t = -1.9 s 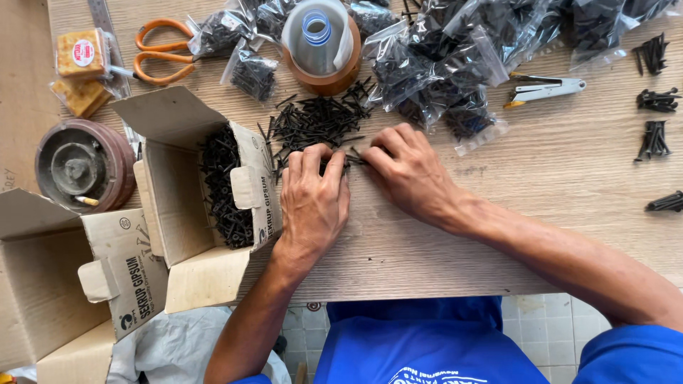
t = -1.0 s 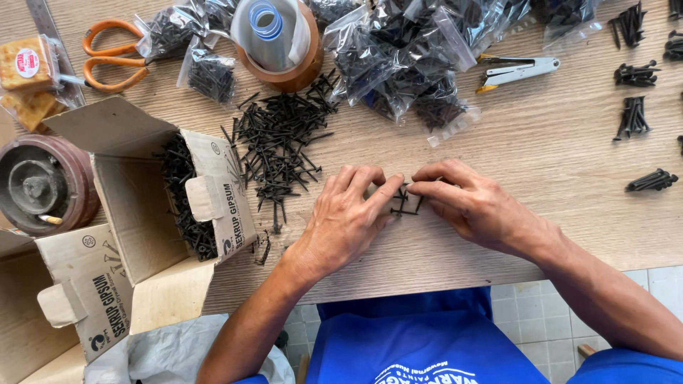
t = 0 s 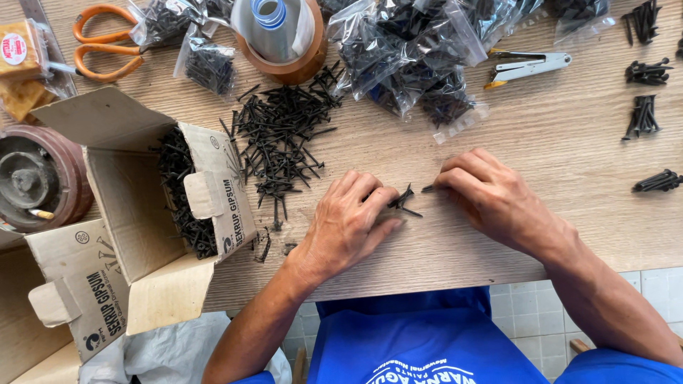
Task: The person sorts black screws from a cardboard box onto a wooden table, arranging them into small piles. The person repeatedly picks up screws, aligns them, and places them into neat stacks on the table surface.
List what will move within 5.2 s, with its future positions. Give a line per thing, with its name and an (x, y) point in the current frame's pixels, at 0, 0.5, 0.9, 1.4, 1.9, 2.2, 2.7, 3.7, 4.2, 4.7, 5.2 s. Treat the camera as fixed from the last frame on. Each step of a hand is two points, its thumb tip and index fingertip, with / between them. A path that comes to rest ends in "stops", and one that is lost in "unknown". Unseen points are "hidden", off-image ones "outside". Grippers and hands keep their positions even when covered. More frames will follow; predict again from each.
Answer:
bunch of black screws: (403, 201) (402, 198) (400, 197) (405, 195) (425, 184) (411, 200) (422, 204) (454, 182) stops
left hand: (400, 221)/(394, 197) (397, 203)/(395, 198) (394, 199)/(395, 193) (362, 220)/(374, 188) (397, 203)/(405, 200) (406, 204)/(403, 167) (410, 208)/(413, 195) (341, 224)/(359, 217) (328, 227)/(343, 223) (338, 228)/(351, 226) (345, 229)/(346, 209)
right hand: (443, 185)/(441, 185) (441, 182)/(437, 184) (412, 203)/(413, 182) (419, 193)/(411, 186) (444, 174)/(441, 164) (425, 196)/(418, 190) (429, 211)/(415, 188) (446, 186)/(446, 165) (312, 164)/(313, 158) (373, 197)/(365, 194) (380, 204)/(377, 197)

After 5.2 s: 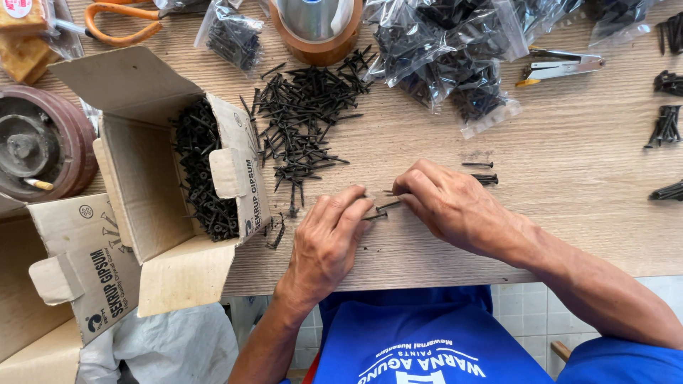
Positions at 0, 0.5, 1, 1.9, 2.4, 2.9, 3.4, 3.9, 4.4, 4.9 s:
bunch of black screws: (485, 179) (485, 179) (485, 179) (480, 189) (492, 192) (612, 99) (629, 75) stops
left hand: (371, 219)/(374, 200) (365, 222)/(376, 201) (371, 224)/(371, 185) (452, 209)/(464, 162) (476, 196)/(498, 177) (568, 146)/(614, 99) (584, 133)/(627, 48) (585, 134)/(630, 58) (582, 139)/(626, 59) (581, 139)/(629, 59)
right hand: (404, 197)/(401, 190) (392, 189)/(384, 180) (394, 218)/(377, 198) (481, 207)/(486, 157) (512, 198)/(496, 182) (597, 115)/(618, 109) (628, 81)/(639, 61) (642, 84)/(638, 75) (625, 82)/(634, 81) (630, 79)/(638, 81)

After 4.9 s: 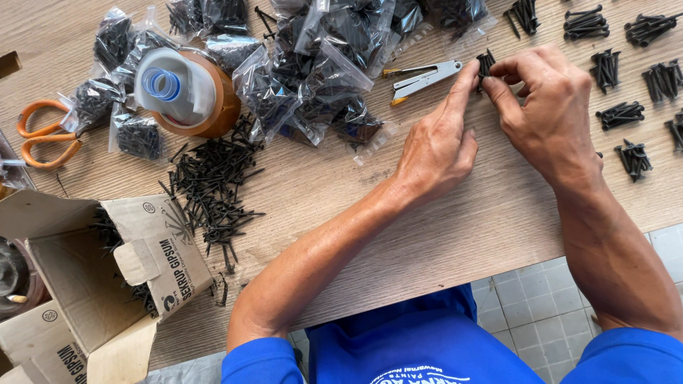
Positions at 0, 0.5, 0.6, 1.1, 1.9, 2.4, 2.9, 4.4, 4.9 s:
bunch of black screws: hidden hidden hidden hidden hidden (318, 207) (331, 214) (331, 226) (337, 234)
left hand: (468, 137)/(471, 60) (469, 138)/(475, 60) (468, 138)/(474, 58) (438, 177)/(457, 126) (239, 247)/(209, 214) (306, 237)/(302, 212) (312, 237)/(304, 212) (319, 247)/(318, 231) (324, 243)/(324, 224)
right hand: (484, 75)/(493, 74) (508, 72)/(497, 40) (511, 69)/(498, 40) (502, 76)/(480, 68) (250, 224)/(237, 219) (351, 217)/(339, 213) (344, 218)/(344, 217) (343, 217)/(350, 210) (355, 229)/(351, 230)

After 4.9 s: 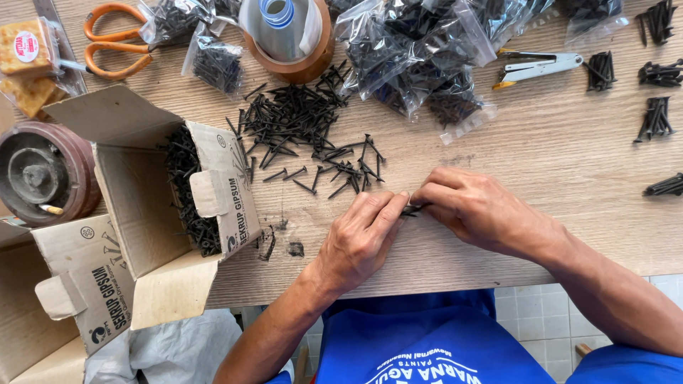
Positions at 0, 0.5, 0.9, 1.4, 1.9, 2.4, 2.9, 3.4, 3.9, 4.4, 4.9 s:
bunch of black screws: (412, 209) (413, 205) (412, 204) (411, 208) (408, 215) (402, 213) (412, 216) (404, 220) stops
left hand: (399, 215)/(410, 195) (394, 214)/(412, 190) (398, 215)/(411, 187) (389, 211)/(404, 182) (405, 229)/(414, 189) (390, 222)/(410, 189) (400, 225)/(414, 213) (401, 227)/(406, 228) stops
right hand: (426, 209)/(423, 208) (437, 198)/(441, 198) (438, 194)/(436, 191) (434, 203)/(443, 202) (419, 220)/(424, 216) (426, 211)/(422, 213) (429, 179)/(426, 178) (405, 162)/(400, 156) (431, 182)/(427, 151) (427, 175)/(426, 150) (435, 161)/(440, 148)

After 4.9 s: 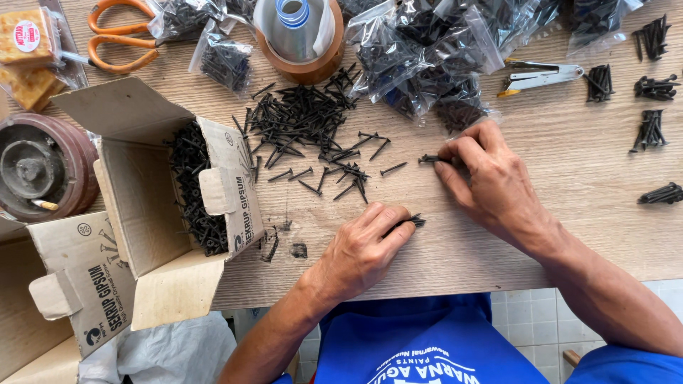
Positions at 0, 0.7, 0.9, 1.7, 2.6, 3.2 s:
bunch of black screws: (412, 221) (418, 223) (409, 220) (510, 204) (596, 134) (611, 134)
left hand: (405, 230)/(409, 231) (407, 231)/(414, 229) (402, 228)/(410, 204) (471, 256)/(490, 222) (551, 200)/(568, 152) (482, 219)/(498, 203)
right hand: (439, 165)/(445, 152) (405, 188)/(406, 190) (415, 209)/(415, 210) (517, 212)/(515, 208) (598, 139)/(601, 128) (497, 191)/(493, 192)

